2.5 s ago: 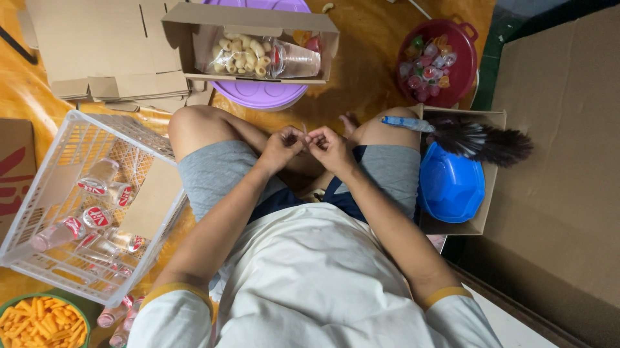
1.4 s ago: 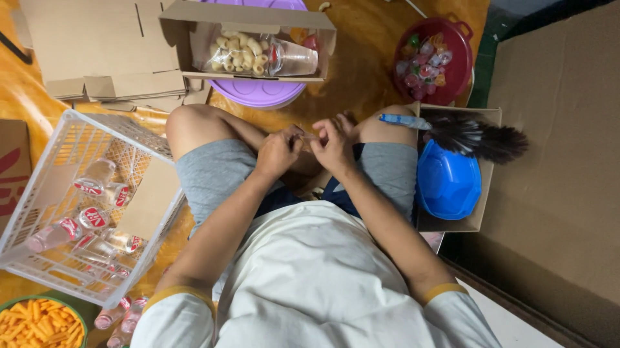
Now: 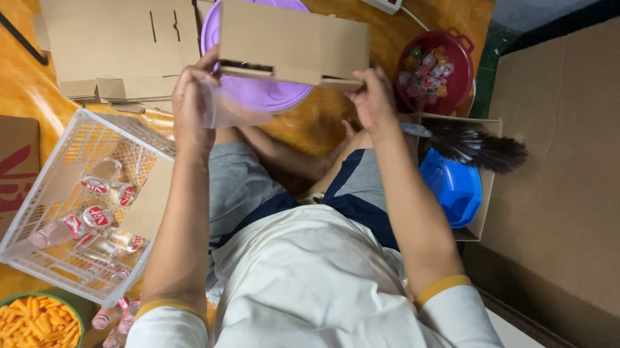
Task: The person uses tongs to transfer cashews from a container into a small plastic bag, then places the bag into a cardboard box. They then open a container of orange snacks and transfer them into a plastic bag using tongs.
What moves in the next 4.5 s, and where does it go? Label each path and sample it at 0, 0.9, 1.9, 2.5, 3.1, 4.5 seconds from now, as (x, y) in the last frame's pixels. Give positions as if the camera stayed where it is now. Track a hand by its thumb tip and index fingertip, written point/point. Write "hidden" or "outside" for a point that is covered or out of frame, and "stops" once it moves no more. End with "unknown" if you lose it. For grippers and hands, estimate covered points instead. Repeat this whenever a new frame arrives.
small clear plastic bag: (232, 109) (250, 134) (192, 88) (217, 85) (253, 91) (252, 63)
small cardboard snack box: (293, 46) (345, 66) (330, 90) stops
round purple lid: (256, 58) (256, 58) (261, 50) (337, 41) (356, 79) (361, 70)
left hand: (208, 79)/(211, 87) (224, 132)/(227, 125) (168, 97)/(156, 88) (188, 88)/(182, 80) (230, 86)/(229, 80) (235, 69)/(236, 61)
right hand: (357, 73)/(360, 68) (351, 90)/(363, 97) (314, 75)/(324, 70) (361, 73)/(366, 75) (341, 99)/(336, 106) (492, 238)/(495, 235)

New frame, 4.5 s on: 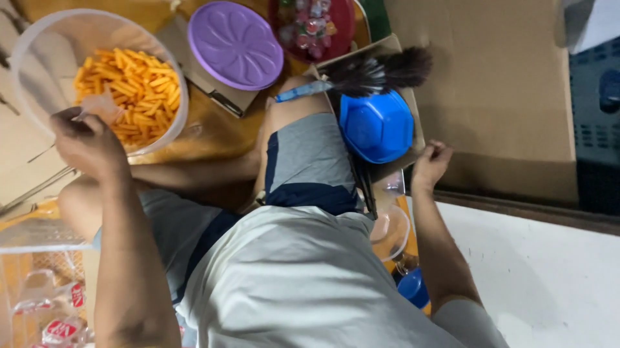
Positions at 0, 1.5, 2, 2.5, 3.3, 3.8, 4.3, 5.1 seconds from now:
small clear plastic bag: (99, 106) (85, 107) (90, 106) (87, 105) (84, 103) (83, 99) (87, 100) (79, 93)
metal tongs: (363, 184) (169, 114) (156, 93) (145, 89) (148, 77) (156, 80) (174, 123) (186, 108)
left hand: (84, 123)/(78, 114) (82, 111)/(73, 113) (88, 112)/(78, 114) (86, 111)/(76, 114) (84, 109)/(77, 112) (77, 109)/(76, 114) (78, 107)/(77, 106) (86, 108)/(80, 95)
right hand: (433, 147)/(434, 143) (195, 138)/(200, 119) (172, 118)/(179, 97) (168, 118)/(176, 98) (173, 100)/(175, 85) (189, 108)/(180, 83) (215, 150)/(202, 128) (211, 117)/(211, 119)

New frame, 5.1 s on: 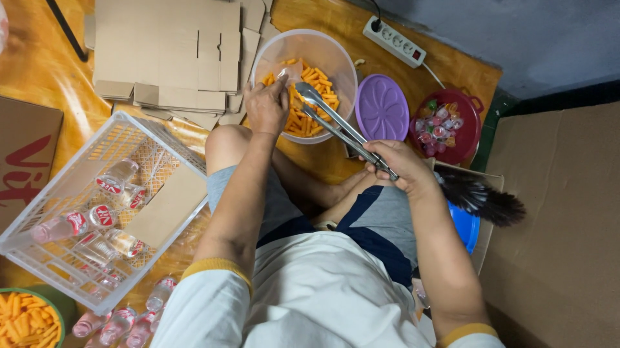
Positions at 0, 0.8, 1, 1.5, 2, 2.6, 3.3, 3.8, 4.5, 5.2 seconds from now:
small clear plastic bag: (289, 77) (287, 84) (294, 89) (291, 91) (290, 89) (291, 90) (294, 91) stops
metal tongs: (344, 130) (326, 117) (320, 106) (358, 132) (329, 112) (331, 106) (331, 102) (343, 111) (338, 130) (337, 123)
left hand: (284, 88)/(287, 79) (285, 91)/(286, 81) (287, 91)/(290, 81) (282, 87)/(280, 75) (282, 88)/(280, 74) (283, 88)/(279, 89) (284, 89)/(282, 90) stops
right hand: (367, 150)/(361, 150) (342, 138)/(336, 140) (331, 131)/(325, 134) (375, 162)/(383, 142) (338, 139)/(346, 131) (348, 134)/(354, 122) (345, 125)/(349, 115) (354, 133)/(359, 118) (361, 163)/(365, 146) (359, 156)/(368, 139)

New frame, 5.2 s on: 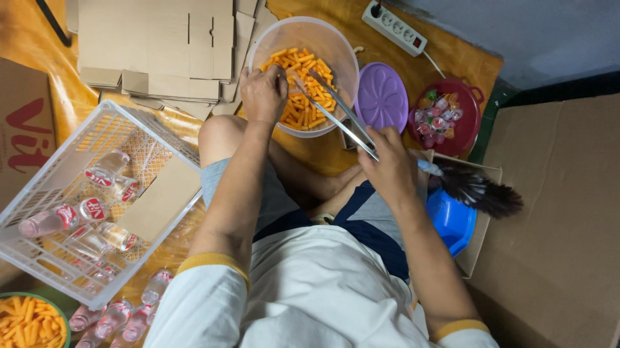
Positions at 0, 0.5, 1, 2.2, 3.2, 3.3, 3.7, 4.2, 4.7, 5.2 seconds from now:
metal tongs: (336, 114) (358, 109) (332, 98) (350, 115) (332, 113) (332, 110) (340, 116) (337, 104) (328, 91) (327, 91)
right hand: (359, 149)/(367, 131) (373, 138)/(384, 115) (343, 121)/(350, 113) (366, 143)/(374, 124) (354, 146)/(359, 129) (356, 144)/(359, 127) (363, 150)/(367, 132) (352, 131)/(359, 119) (342, 113)/(347, 107) (341, 118)/(346, 112)

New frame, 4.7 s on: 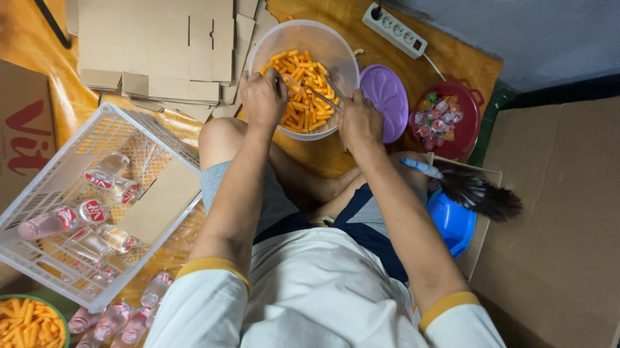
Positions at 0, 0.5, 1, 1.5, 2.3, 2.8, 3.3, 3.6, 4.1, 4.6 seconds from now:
metal tongs: (327, 95) (327, 95) (349, 108) (331, 121) (358, 124) (320, 95) (332, 99) (337, 111) (336, 123) (338, 128)
right hand: (341, 117)/(346, 111) (341, 122)/(346, 116) (366, 135)/(370, 117) (354, 154)/(357, 137) (374, 150)/(382, 130) (329, 115)/(337, 108) (347, 125)/(353, 114) (361, 151)/(365, 133) (358, 161)/(363, 144) (363, 162)/(367, 146)

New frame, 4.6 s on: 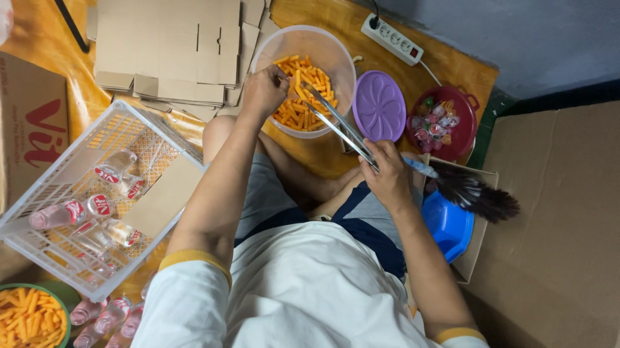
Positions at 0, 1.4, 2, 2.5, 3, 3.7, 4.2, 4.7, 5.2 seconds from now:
small clear plastic bag: (294, 89) (305, 93) (331, 111) (349, 135) (350, 135) (354, 141) (357, 165) (360, 162) (370, 170)
metal tongs: (337, 124) (354, 130) (389, 83) (391, 69) (412, 73) (399, 84) (393, 107) (414, 102) (433, 121)
left hand: (286, 81)/(287, 82) (292, 86)/(293, 85) (325, 100)/(322, 106) (340, 109)/(346, 102) (359, 156)/(354, 145) (347, 131)/(354, 122) (350, 149)/(354, 141) (351, 148)/(350, 143) (361, 166)/(361, 162)
right hand: (361, 156)/(364, 141) (372, 162)/(379, 141) (364, 139)/(370, 138) (366, 127)/(365, 139) (379, 130)/(380, 138) (375, 140)/(378, 159) (376, 160)/(380, 177) (383, 156)/(382, 167) (394, 171)/(390, 179)

